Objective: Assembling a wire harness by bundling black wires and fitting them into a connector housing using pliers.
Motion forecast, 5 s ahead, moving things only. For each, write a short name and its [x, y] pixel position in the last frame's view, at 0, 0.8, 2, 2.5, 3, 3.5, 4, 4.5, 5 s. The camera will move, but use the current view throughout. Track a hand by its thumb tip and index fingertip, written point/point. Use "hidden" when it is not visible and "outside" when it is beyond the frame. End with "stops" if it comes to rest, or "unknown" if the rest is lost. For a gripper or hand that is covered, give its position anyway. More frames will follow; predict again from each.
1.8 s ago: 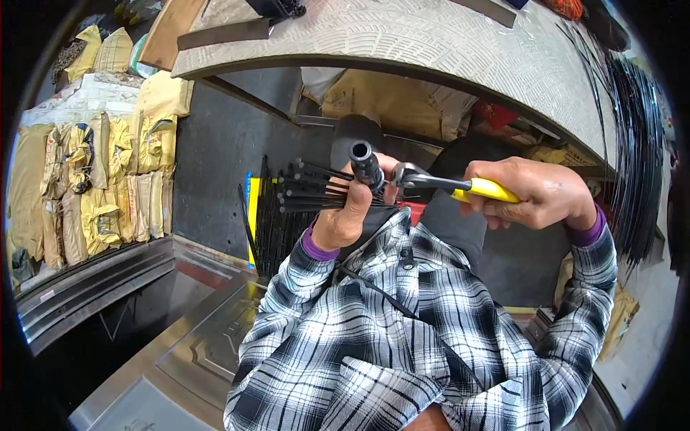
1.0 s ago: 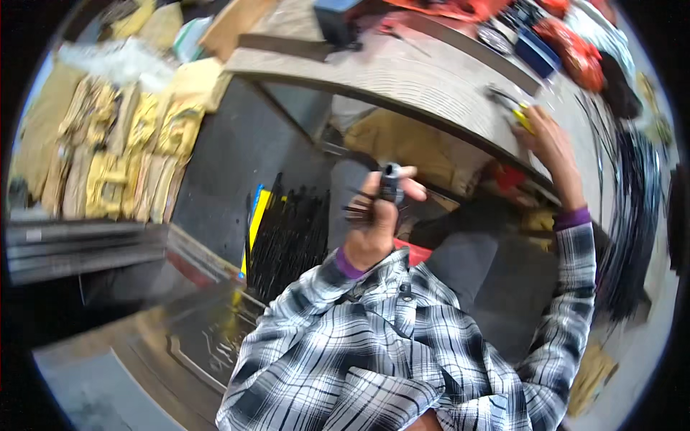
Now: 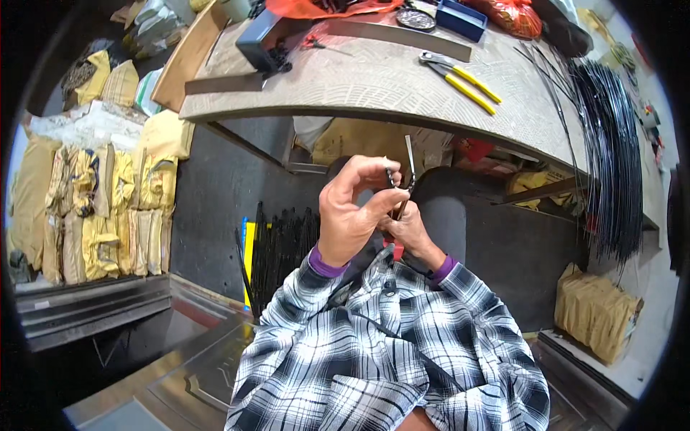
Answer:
black rib bundle with tubular hub: [399, 203] [337, 180] [322, 178] [344, 164] [448, 116] [460, 120] [445, 123] [439, 128] [415, 168]
round black plastic cap: hidden hidden hidden [320, 52] [448, 97] [470, 101] [461, 107] [452, 123] [413, 153]
left hand: [401, 195]/[389, 168] [347, 187]/[347, 179] [334, 189]/[340, 182] [362, 173]/[356, 164] [462, 127]/[452, 108] [472, 128]/[463, 113] [463, 128]/[453, 114] [450, 144]/[440, 111] [416, 167]/[411, 140]
right hand: [377, 214]/[374, 209] [301, 59]/[295, 50] [306, 53]/[294, 49] [325, 50]/[320, 46] [457, 91]/[447, 91] [484, 104]/[477, 96] [468, 127]/[469, 101] [448, 134]/[456, 110] [421, 172]/[425, 163]

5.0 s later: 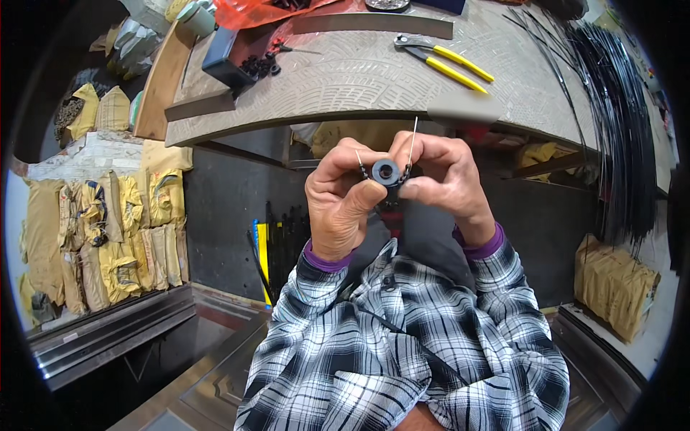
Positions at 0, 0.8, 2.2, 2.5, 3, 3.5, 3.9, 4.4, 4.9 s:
yellow-handled pliers: [442, 60] [442, 60] [442, 60] [442, 60] [448, 51] [386, 202] [381, 211] [401, 177] [397, 214]
black rib bundle with tubular hub: [388, 189] [337, 231] [332, 242] [339, 236] [334, 217] [331, 217] [334, 214] [340, 213] [340, 226]
round black plastic cap: [385, 172] [334, 226] [327, 238] [334, 232] [323, 208] [328, 211] [331, 209] [337, 207] [338, 222]
left hand: [384, 194]/[380, 159] [319, 246]/[338, 215] [347, 245]/[331, 219] [361, 246]/[352, 220] [311, 221]/[354, 201] [327, 223]/[346, 202] [337, 216]/[343, 200] [328, 218]/[362, 198] [342, 246]/[358, 186]
right hand: [396, 191]/[402, 177] [354, 241]/[360, 219] [357, 231]/[339, 219] [386, 212]/[369, 200] [458, 75]/[466, 80] [443, 204]/[414, 172] [401, 221]/[393, 207] [421, 147]/[398, 135] [437, 230]/[426, 206]

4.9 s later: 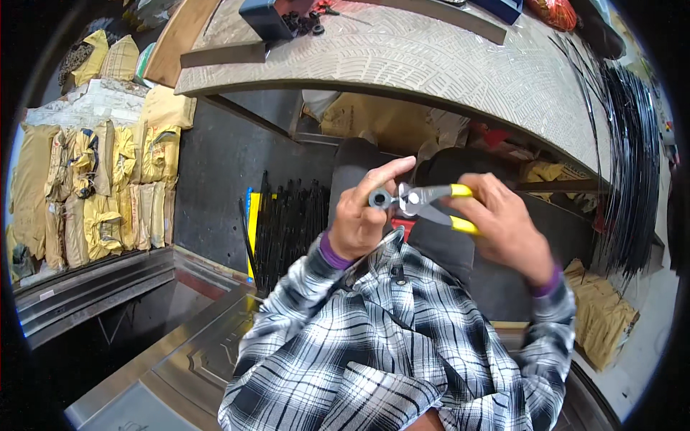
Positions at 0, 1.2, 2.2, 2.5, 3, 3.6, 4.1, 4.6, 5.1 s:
yellow-handled pliers: [434, 203] [448, 229] [461, 113] outside outside [486, 75] [563, 206] [573, 202] [563, 199]
black rib bundle with tubular hub: [381, 205] [391, 228] [371, 176] [392, 181] [375, 164] [422, 167] [436, 212] [434, 214] [428, 215]
round black plastic cap: [379, 199] [392, 223] [370, 171] [391, 175] [374, 160] [424, 161] [437, 207] [434, 209] [429, 210]
left hand: [385, 227]/[402, 165] [413, 269]/[428, 209] [367, 181]/[392, 153] [386, 178]/[411, 162] [368, 159]/[399, 151] [417, 158]/[440, 157] [437, 217]/[452, 197] [435, 224]/[448, 198] [428, 228]/[441, 196]
right hand: [468, 226]/[463, 200] [485, 263]/[471, 222] [453, 160]/[444, 161] [465, 7]/[473, 7] outside [444, 169]/[445, 160] [447, 216]/[454, 203] [446, 221]/[452, 204] [443, 221]/[447, 210]

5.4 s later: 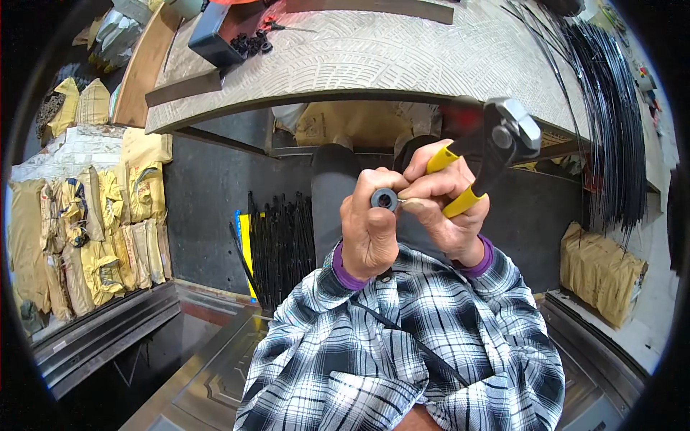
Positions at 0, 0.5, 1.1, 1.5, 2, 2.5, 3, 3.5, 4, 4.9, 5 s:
yellow-handled pliers: [482, 154] [474, 148] [454, 137] [432, 185] [405, 172] [394, 178] [415, 191] [424, 108] [458, 54] stops
black rib bundle with tubular hub: [384, 206] [383, 201] [370, 197] [344, 183] [348, 186] [340, 194] [344, 196] [288, 198] hidden hidden hidden
round black plastic cap: [384, 200] [383, 195] [369, 192] [342, 177] [346, 180] [339, 190] [342, 190] [175, 215] hidden hidden hidden
bunch of loose thin black ribs: hidden hidden hidden hidden hidden hidden hidden hidden [556, 60] [581, 77] [581, 76]
left hand: [382, 218]/[400, 186] [378, 211]/[399, 183] [369, 209]/[382, 175] [337, 192]/[367, 172] [338, 192]/[371, 164] [335, 204]/[362, 166] [326, 202]/[374, 176] [181, 216]/[206, 178] [240, 193]/[229, 179] [373, 195]/[367, 180] [374, 195]/[368, 182]
right hand: [405, 207]/[409, 198] [399, 204]/[405, 191] [382, 200]/[385, 186] [464, 190]/[455, 178] [458, 168]/[427, 134] [448, 177]/[442, 162] [457, 224]/[450, 207] [442, 135]/[445, 111] [547, 103]/[571, 74] [581, 104]/[583, 98] [587, 101]/[589, 89]

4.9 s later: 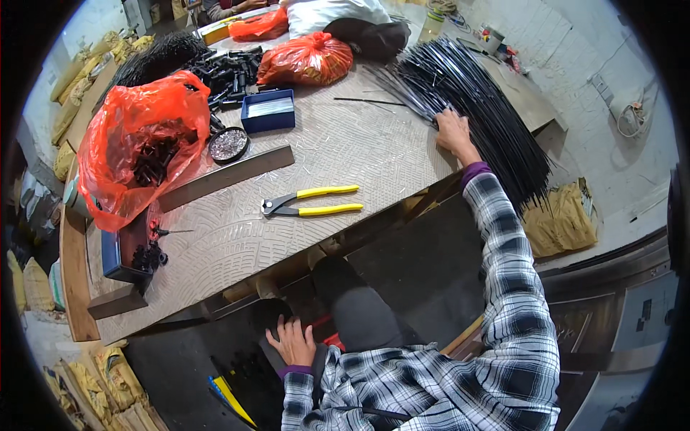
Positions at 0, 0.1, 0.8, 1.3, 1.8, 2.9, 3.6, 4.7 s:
bunch of loose thin black ribs: [429, 108] [428, 108] [429, 119] [423, 118] [416, 127] [381, 67] [272, 202] [216, 215]
left hand: [310, 328]/[298, 319] [310, 328]/[299, 320] [309, 326]/[303, 322] [309, 327]/[303, 322] [307, 327]/[302, 323] [316, 324]/[317, 316] [242, 172]/[266, 158] [180, 175]/[212, 162]
right hand: [440, 133]/[440, 125] [444, 126]/[441, 113] [440, 132]/[446, 128] [425, 134]/[436, 132] [417, 141]/[419, 147] [382, 57]/[385, 60] [302, 239]/[280, 239] outside/[406, 4]

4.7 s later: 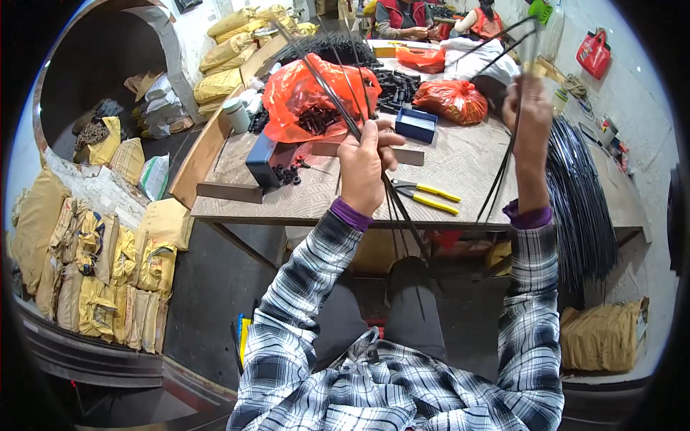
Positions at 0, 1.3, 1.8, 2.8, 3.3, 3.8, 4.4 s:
bunch of loose thin black ribs: [372, 156] [400, 167] [404, 175] [370, 196] [364, 207] [363, 211] [370, 197]
left hand: [370, 119]/[388, 124] [397, 136]/[413, 135] [405, 150]/[419, 142] [375, 184]/[384, 177] [349, 141]/[361, 123] [373, 232]/[378, 189] [367, 225]/[380, 196]
right hand: [528, 74]/[511, 77] [408, 190]/[402, 187] [420, 182]/[408, 181] [404, 256]/[387, 262] [367, 256]/[360, 256] [362, 257]/[357, 248] [414, 113]/[410, 114]

